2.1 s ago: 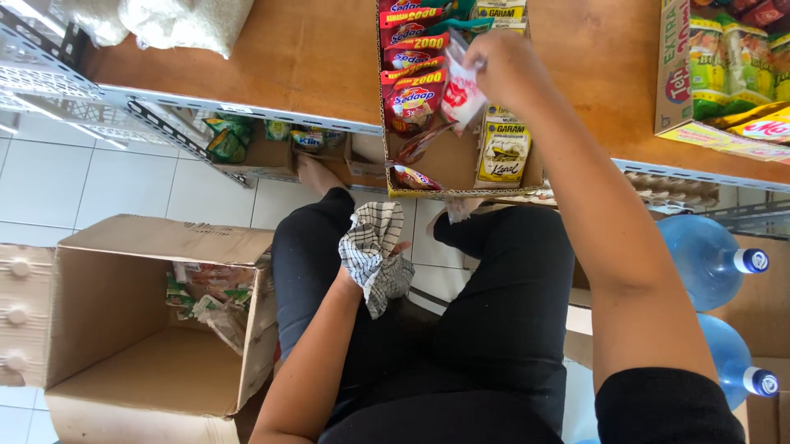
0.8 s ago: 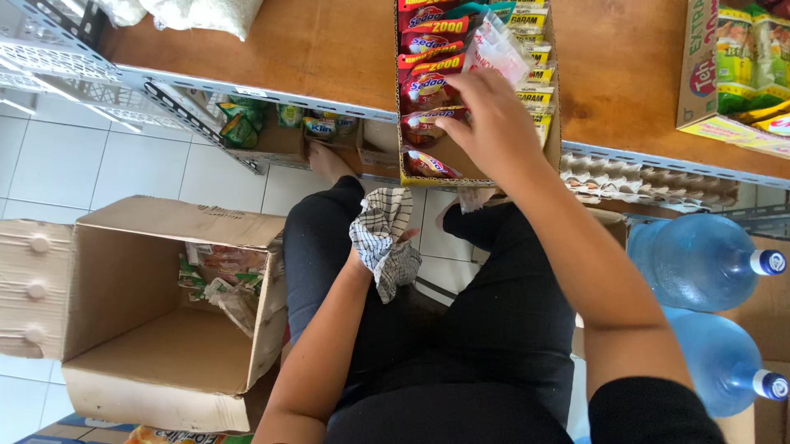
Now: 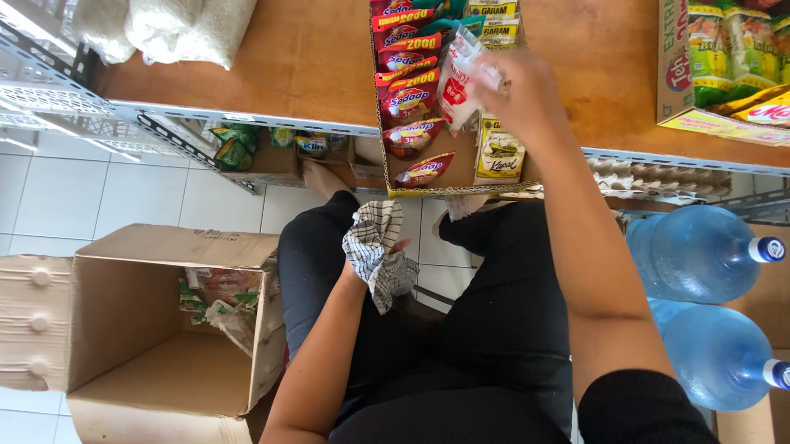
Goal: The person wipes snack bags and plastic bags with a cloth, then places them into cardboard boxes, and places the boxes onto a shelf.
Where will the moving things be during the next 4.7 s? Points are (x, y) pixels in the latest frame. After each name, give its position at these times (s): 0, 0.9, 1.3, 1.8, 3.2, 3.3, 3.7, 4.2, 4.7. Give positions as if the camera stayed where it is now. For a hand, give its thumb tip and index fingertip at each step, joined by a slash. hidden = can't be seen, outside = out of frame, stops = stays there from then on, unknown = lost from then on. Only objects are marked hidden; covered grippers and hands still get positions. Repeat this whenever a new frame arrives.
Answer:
black-and-white checkered cloth: (377, 253) (371, 256) (361, 243) (424, 206) (483, 196) stops
white seasoning bag with red logo: (463, 81) (561, 30) stops
yellow cardboard display box of sachets: (453, 101) (445, 95) (428, 96) (527, 86) (554, 52) (547, 54) (548, 55) (545, 58) (547, 65)
left hand: (403, 239)/(397, 211) (380, 227)/(362, 189) (351, 205)/(344, 175) (420, 155)/(429, 142) (490, 148)/(507, 122) (490, 146)/(498, 128) (505, 148)/(498, 132) (495, 143)/(496, 141) (505, 144)/(498, 145)
right hand: (464, 106)/(469, 76) (516, 147)/(547, 121) (486, 179)/(485, 156) (565, 183)/(569, 157) (524, 163)/(514, 150) (523, 166)/(517, 151) (528, 159)/(544, 148) (518, 150)/(535, 138) (518, 154)/(534, 149)

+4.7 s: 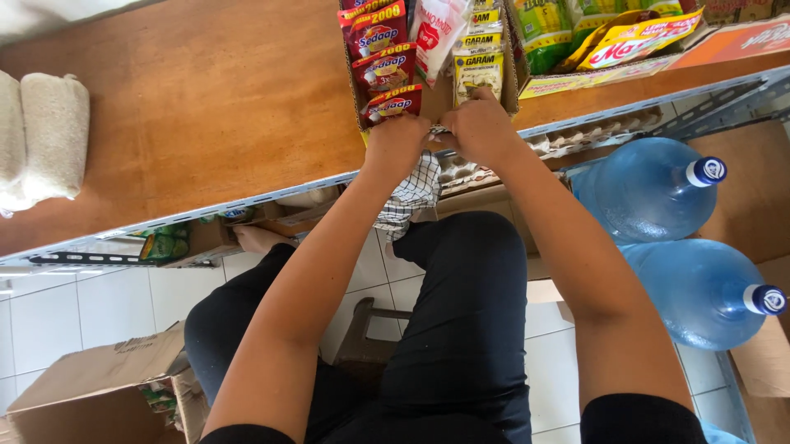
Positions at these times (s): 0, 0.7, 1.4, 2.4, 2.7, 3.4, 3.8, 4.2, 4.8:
black-and-white checkered cloth: (412, 194) (408, 195) (408, 192) (260, 298) (260, 298) (260, 298) (331, 328) (436, 253) (405, 261)
yellow cardboard display box of sachets: (432, 53) (438, 54) (433, 48) (427, 25) (423, 6) (423, 6) (328, 214) hidden hidden
left hand: (425, 133)/(419, 135) (429, 136)/(420, 132) (410, 148)/(421, 123) (225, 291)/(220, 281) (221, 291)/(217, 281) (227, 274)/(226, 262) (268, 301)/(260, 277) (185, 294)/(169, 292) (167, 341)/(164, 338)
right hand: (439, 143)/(454, 135) (446, 153)/(456, 130) (440, 135)/(443, 109) (441, 113)/(454, 103) (443, 97)/(454, 87) (448, 103)/(452, 71) (333, 301)/(315, 260) (433, 185)/(432, 175) (415, 205)/(434, 205)

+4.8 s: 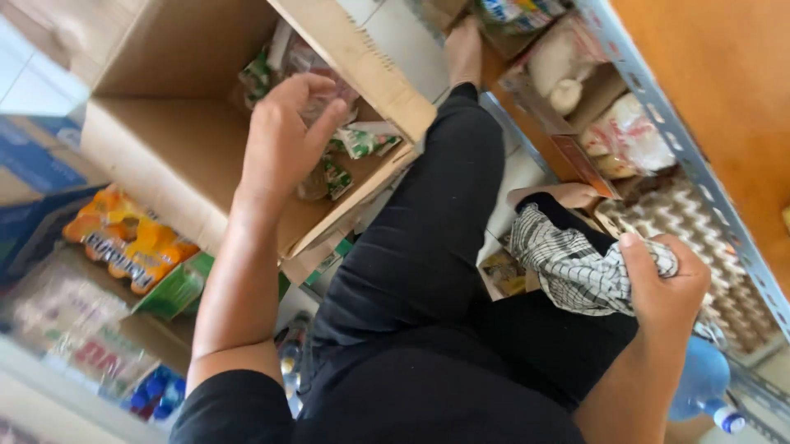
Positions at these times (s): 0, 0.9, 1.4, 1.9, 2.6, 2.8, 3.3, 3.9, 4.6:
black-and-white checkered cloth: (583, 269) (522, 196) (492, 160) (513, 171) (480, 189) (479, 187) (451, 175) (459, 165) (577, 320)
small green-sided cardboard box: hidden (243, 210) (243, 210) (243, 210) (238, 209) (234, 216) (229, 261) (6, 256) (695, 254)
large open brown cardboard box: (253, 123) (253, 123) (285, 147) (305, 125) (285, 118) (287, 120) (264, 124) (315, 94) (315, 94)
left hand: (342, 101)/(332, 88) (219, 229)/(194, 233) (239, 232)/(228, 226) (268, 207)/(270, 204) (253, 215)/(263, 205) (272, 238)/(265, 237) (252, 296)/(257, 281) (124, 378)/(93, 337) (580, 224)/(589, 133)

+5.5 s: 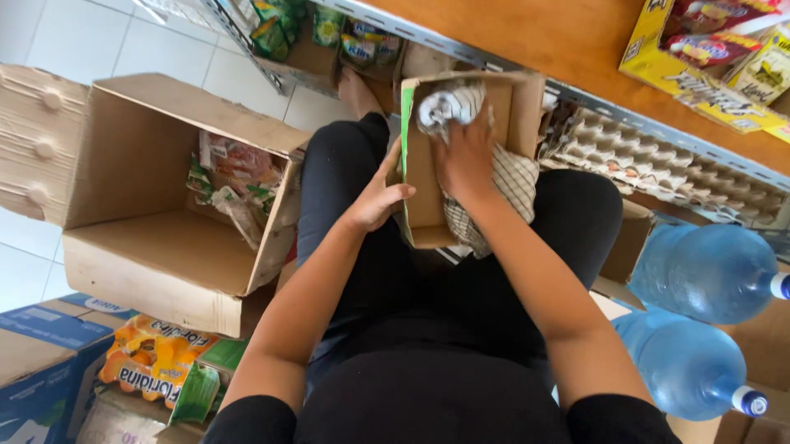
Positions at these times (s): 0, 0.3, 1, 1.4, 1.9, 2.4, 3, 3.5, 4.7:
black-and-white checkered cloth: (484, 166) (474, 181) (471, 137) (453, 190) (486, 209) (531, 171) (526, 137) (522, 122) (572, 109)
small green-sided cardboard box: (469, 158) (434, 133) (441, 135) (430, 126) (384, 105) (437, 172) (439, 165) (391, 101) (427, 121)
left hand: (408, 189)/(403, 136) (393, 182)/(381, 128) (397, 176)/(382, 127) (380, 170)/(370, 133) (347, 166)/(329, 130) (382, 187)/(390, 169) (390, 187)/(414, 144) (353, 154)/(344, 133) (366, 187)/(335, 161)
right hand: (432, 145)/(446, 124) (412, 212)/(407, 198) (422, 125)/(422, 113) (432, 218)/(428, 197) (521, 196)/(511, 191) (524, 139)/(523, 98) (501, 169)/(499, 129) (537, 159)/(530, 150) (542, 138)/(538, 144)

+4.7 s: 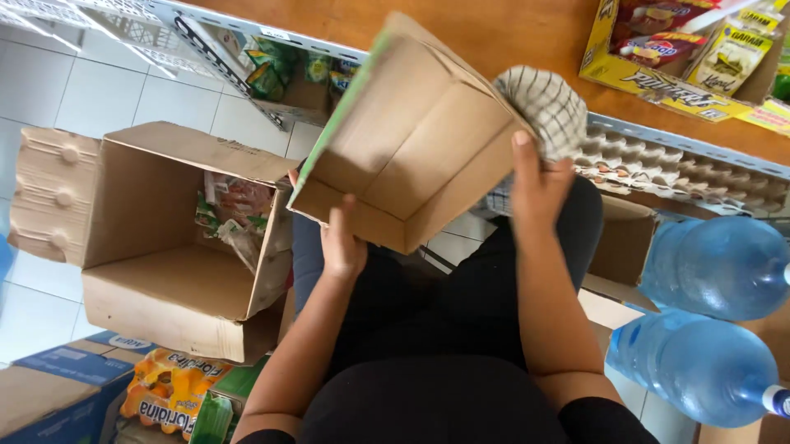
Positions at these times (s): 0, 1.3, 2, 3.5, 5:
black-and-white checkered cloth: (541, 117) (474, 219) (485, 207) (470, 247) (430, 286)
small green-sided cardboard box: (407, 138) (454, 61) stops
clear plastic pack of red sachets: (239, 200) (239, 200) hidden (289, 211) (192, 230)
left hand: (351, 205)/(322, 182) (447, 243)/(440, 198) (251, 190)/(246, 178) (299, 199)/(300, 196) (180, 244)/(197, 204)
right hand: (515, 147)/(513, 153) (487, 209)/(482, 187) (507, 185)/(502, 170) (479, 212)/(464, 201) (426, 241)/(399, 216)

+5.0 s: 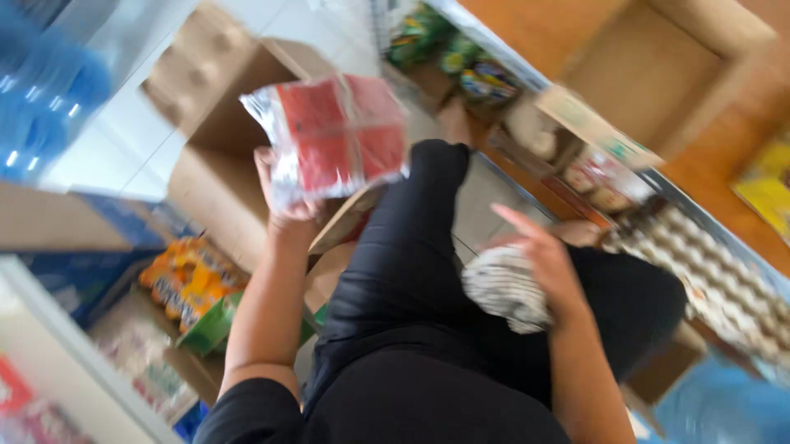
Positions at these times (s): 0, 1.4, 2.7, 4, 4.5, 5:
black-and-white checkered cloth: (509, 286) (535, 306) (538, 279) hidden (721, 157) (604, 162)
small green-sided cardboard box: (648, 74) (648, 74) (648, 74) hidden (662, 28) (639, 53)
clear plastic pack of red sachets: (333, 136) (517, 250) (594, 217) (607, 108) (647, 45) outside
left hand: (281, 145)/(309, 113) (481, 199)/(516, 215) (508, 187)/(514, 179) (568, 102)/(569, 111) (541, 36)/(541, 62) outside
right hand: (530, 242)/(498, 208) (537, 242)/(530, 232) (544, 244)/(549, 227) unknown

